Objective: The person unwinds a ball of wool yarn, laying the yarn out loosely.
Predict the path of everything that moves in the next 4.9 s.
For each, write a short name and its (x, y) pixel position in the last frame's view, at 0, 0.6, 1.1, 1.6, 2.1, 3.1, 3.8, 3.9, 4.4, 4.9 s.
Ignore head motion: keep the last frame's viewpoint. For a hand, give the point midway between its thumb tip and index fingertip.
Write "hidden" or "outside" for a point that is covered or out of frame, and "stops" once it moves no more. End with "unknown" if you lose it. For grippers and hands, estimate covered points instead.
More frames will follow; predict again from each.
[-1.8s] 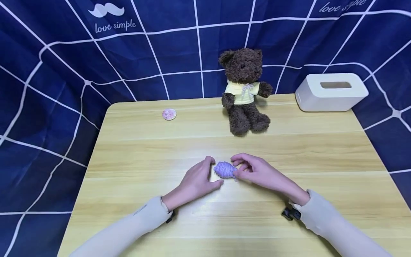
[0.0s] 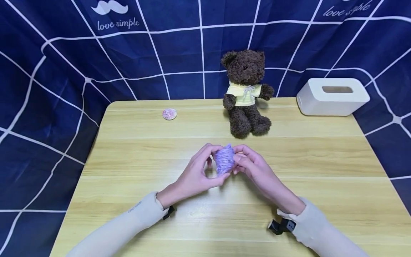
purple ball of yarn: (224, 159) (218, 161) (216, 163) (206, 162) (200, 160) (194, 161) (190, 158) (188, 157) (184, 156) (194, 156)
left hand: (232, 164) (227, 166) (226, 168) (225, 164) (220, 159) (211, 162) (204, 159) (203, 158) (199, 156) (210, 157)
right hand: (237, 156) (240, 160) (237, 165) (244, 166) (259, 162) (304, 148) (344, 140) (348, 140) (355, 142) (284, 146)

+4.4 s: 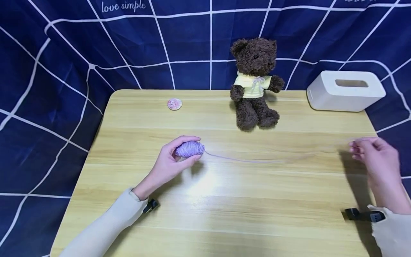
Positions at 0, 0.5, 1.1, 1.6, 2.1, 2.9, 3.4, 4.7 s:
purple ball of yarn: (189, 149) (200, 150) (206, 149) (211, 151) (208, 150) stops
left hand: (205, 150) (216, 151) (221, 150) (227, 153) (224, 151) (220, 154) stops
right hand: (368, 140) (293, 141) (231, 159) (233, 157) (249, 159) (334, 146) (357, 139) (296, 137)

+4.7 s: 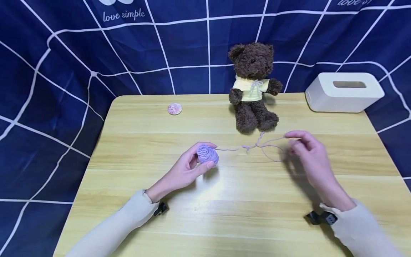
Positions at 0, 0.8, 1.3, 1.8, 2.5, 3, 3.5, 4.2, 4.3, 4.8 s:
right hand: (295, 138) (238, 158) (268, 146) (314, 134) (375, 131) (330, 136) (257, 147) (258, 153) (268, 150) (284, 158)

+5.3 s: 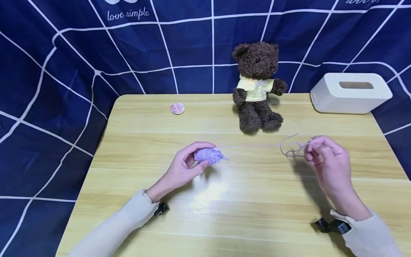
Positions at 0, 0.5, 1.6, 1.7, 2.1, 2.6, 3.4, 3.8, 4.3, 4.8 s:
purple ball of yarn: (208, 156) (203, 151) (201, 146) (202, 146) (206, 146) (210, 147) (210, 149) (210, 149) (202, 148) (199, 147)
left hand: (217, 157) (212, 152) (208, 147) (209, 147) (214, 147) (219, 148) (218, 151) (217, 151) (209, 149) (205, 148)
right hand: (319, 148) (364, 138) (368, 133) (361, 133) (317, 139) (240, 159) (292, 146) (310, 143) (327, 144) (369, 133)

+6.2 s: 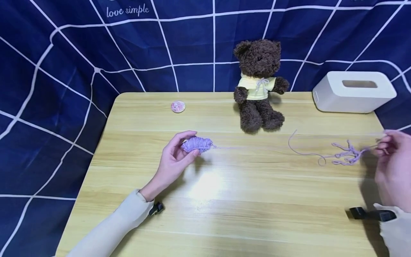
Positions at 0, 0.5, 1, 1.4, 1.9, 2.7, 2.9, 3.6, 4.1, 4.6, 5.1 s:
purple ball of yarn: (197, 145) (201, 147) (208, 147) (212, 148) (211, 149) (218, 165) (217, 165) (216, 157) (214, 156) stops
left hand: (202, 145) (209, 148) (214, 149) (216, 150) (217, 149) (223, 166) (223, 162) (222, 156) (220, 158) stops
right hand: (391, 135) (301, 139) (239, 152) (231, 154) (230, 156) (233, 157) (233, 159) (232, 158) (230, 159) (230, 161) (228, 164)

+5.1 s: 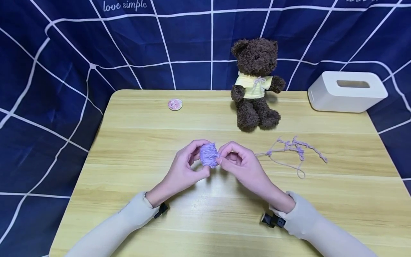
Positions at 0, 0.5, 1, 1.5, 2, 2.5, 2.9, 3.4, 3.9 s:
purple ball of yarn: (209, 155) (203, 158) (203, 158) (204, 159) (199, 157) (193, 151) (187, 149) (185, 147) (191, 152)
left hand: (216, 157) (211, 162) (213, 161) (213, 162) (207, 162) (199, 157) (196, 152) (191, 153) (200, 157)
right hand: (225, 162) (222, 166) (229, 166) (233, 163) (268, 148) (310, 141) (321, 141) (360, 135) (343, 143)

